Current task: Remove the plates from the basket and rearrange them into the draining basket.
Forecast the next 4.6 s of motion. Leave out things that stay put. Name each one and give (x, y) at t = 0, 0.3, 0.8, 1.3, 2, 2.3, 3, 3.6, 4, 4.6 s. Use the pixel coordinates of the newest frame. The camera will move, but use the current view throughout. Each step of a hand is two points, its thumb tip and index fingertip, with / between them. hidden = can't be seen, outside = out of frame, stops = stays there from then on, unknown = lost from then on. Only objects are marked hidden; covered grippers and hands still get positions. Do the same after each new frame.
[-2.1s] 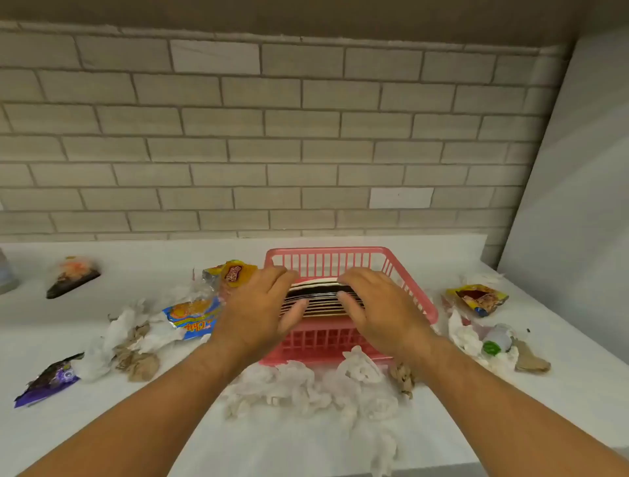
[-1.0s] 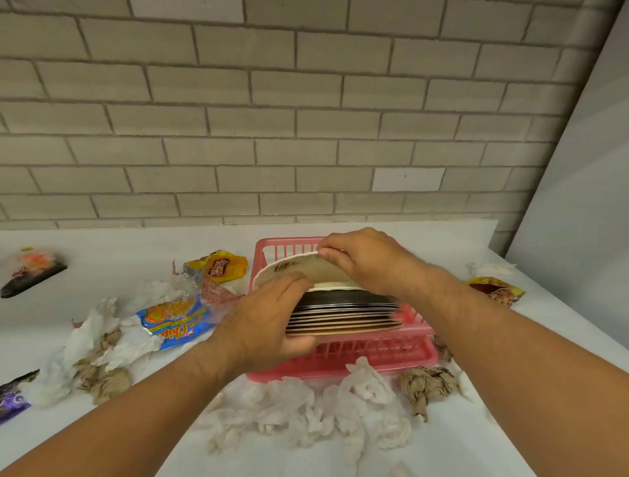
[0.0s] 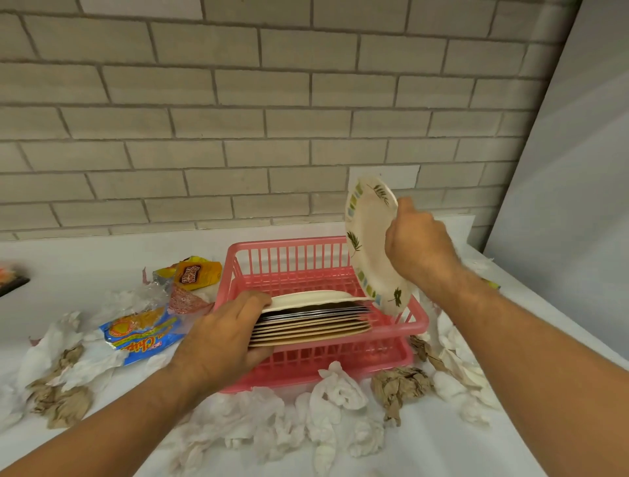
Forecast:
white leaf-patterned plate: (374, 248) (373, 259) (377, 266) (378, 266) (388, 258) stops
white leaf-patterned plate: (313, 298) (315, 300) (312, 301) (305, 302) (259, 297) (265, 283) (336, 288) (333, 232) (344, 231) (345, 265)
steel plate: (313, 309) (314, 309) (313, 310) (310, 309) (282, 302) (305, 293) (316, 262) (257, 275) (259, 282) (258, 283)
stack of tan plates: (310, 331) (310, 331) (309, 332) (308, 329) (288, 331) (311, 316) (280, 276) (240, 291) (241, 298) (240, 301)
left hand: (274, 345)/(272, 301) (273, 346)/(272, 302) (274, 344)/(271, 300) (274, 341)/(268, 286) (267, 351)/(261, 310) (272, 314)/(286, 288) (251, 227)/(264, 221) (231, 249)/(251, 235) (230, 266)/(256, 244) (222, 276)/(251, 240)
right hand: (396, 227)/(397, 213) (395, 247)/(397, 233) (403, 255)/(407, 243) (397, 234)/(424, 223) (296, 289)/(285, 287) (309, 265)/(297, 260) (332, 242)/(325, 243) (370, 199)/(367, 197) (381, 203)/(382, 193) (378, 252)/(371, 218)

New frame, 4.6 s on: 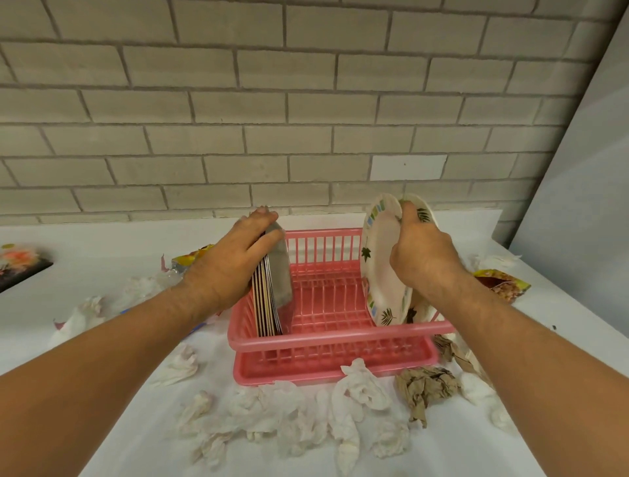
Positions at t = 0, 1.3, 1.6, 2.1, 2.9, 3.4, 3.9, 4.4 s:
white leaf-patterned plate: (384, 262) (361, 261) stops
steel plate: (281, 275) (282, 266) (283, 253) (283, 242) (351, 208) (361, 260) (367, 265) (370, 266)
left hand: (243, 266)/(275, 230) (258, 266)/(272, 216) (260, 263)/(271, 225) (260, 261)/(272, 221) (252, 267)/(264, 226) (256, 268)/(264, 225) (256, 267)/(264, 224) (259, 259)/(265, 215)
right hand: (408, 246)/(402, 210) (289, 253)/(296, 241) (275, 260)/(277, 250) (282, 257)/(288, 259) (379, 193)/(384, 173) (375, 228)/(384, 225) (395, 248)/(383, 211) (377, 228)/(390, 224)

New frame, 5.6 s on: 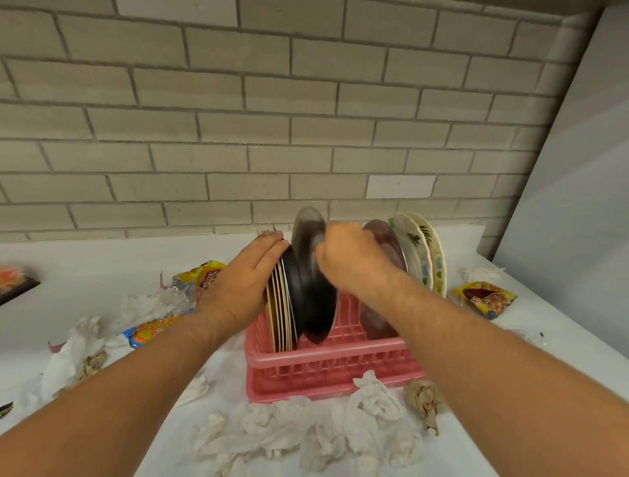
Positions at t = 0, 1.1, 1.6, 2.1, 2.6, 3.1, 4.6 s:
steel plate: (314, 273) (365, 281) (368, 281) (371, 266) stops
steel plate: (294, 293) (294, 284) (294, 284) (296, 287) (295, 283) (296, 282) (348, 281)
right hand: (320, 242)/(322, 245) (376, 258)/(378, 239) (383, 249)/(377, 237) (290, 257)/(294, 260) (287, 263)/(289, 268) (284, 251)/(291, 263) (364, 258)/(357, 238)

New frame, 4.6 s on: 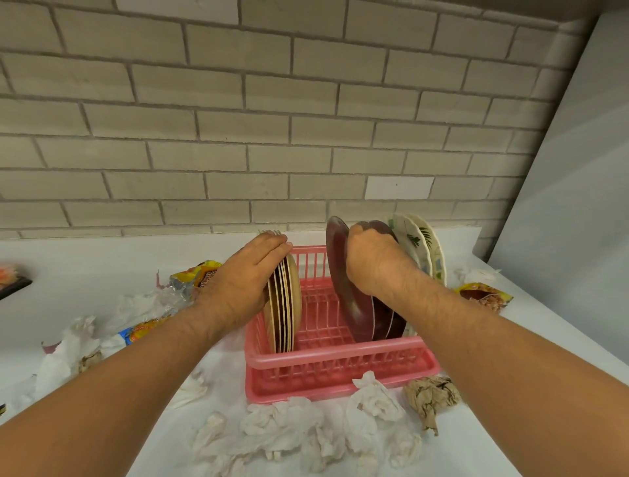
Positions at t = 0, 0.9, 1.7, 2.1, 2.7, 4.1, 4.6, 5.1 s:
steel plate: (349, 281) (355, 283) (362, 233) stops
tan plate: (294, 293) (295, 292) (295, 293) (290, 294) (315, 266) (342, 288) (343, 288) (347, 289)
right hand: (366, 259)/(358, 239) (359, 244)/(364, 239) (283, 270)/(297, 279) (283, 271)/(287, 286) (334, 233)/(335, 235) (353, 271)/(350, 245) (366, 266)/(358, 247) (366, 264)/(361, 240)

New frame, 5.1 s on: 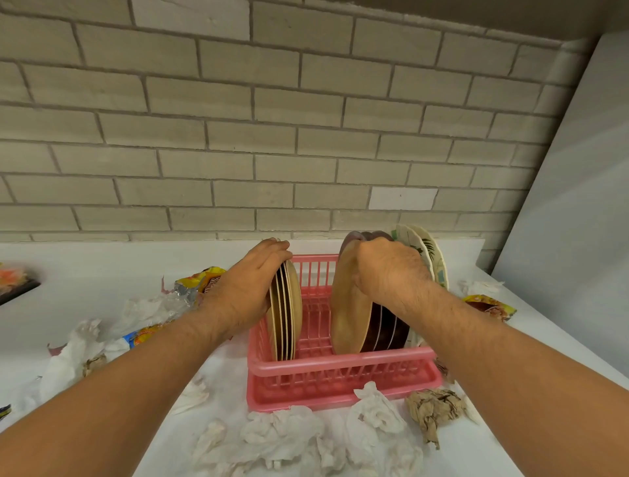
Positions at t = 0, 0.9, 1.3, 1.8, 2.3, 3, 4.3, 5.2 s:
tan plate: (350, 298) (350, 296) (349, 295) (352, 296) (352, 297) (352, 301) (364, 323) (364, 323)
tan plate: (296, 302) (295, 302) (296, 302) (295, 302) (295, 302) (296, 304) (333, 272) (336, 297)
right hand: (369, 274)/(365, 250) (381, 299)/(373, 290) (380, 290)/(370, 272) (379, 292)/(375, 288) (370, 295)/(369, 293) (342, 273)/(344, 261) (352, 249)/(352, 249) (355, 281)/(355, 255)

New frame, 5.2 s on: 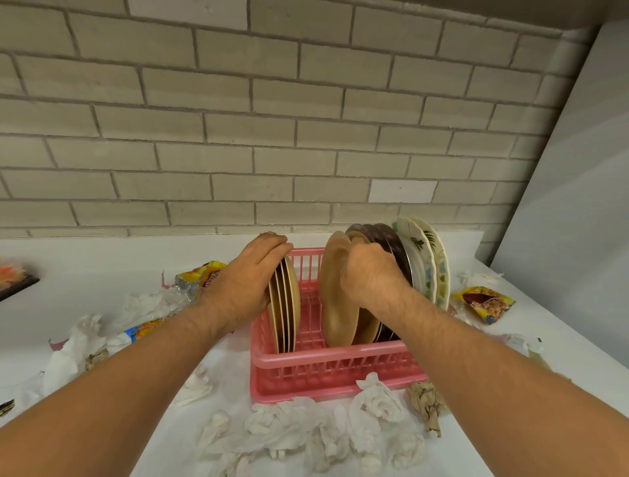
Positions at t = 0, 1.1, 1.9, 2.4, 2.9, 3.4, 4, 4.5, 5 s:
tan plate: (367, 317) (368, 283) (370, 290) (370, 291) (370, 289) (368, 279) stops
right hand: (357, 273)/(357, 247) (374, 280)/(367, 272) (360, 361)/(363, 329) (361, 362)/(372, 328) (358, 364)/(375, 330) (358, 349)/(374, 314) (373, 313)/(377, 284) (322, 291)/(319, 284) (294, 277)/(293, 286)

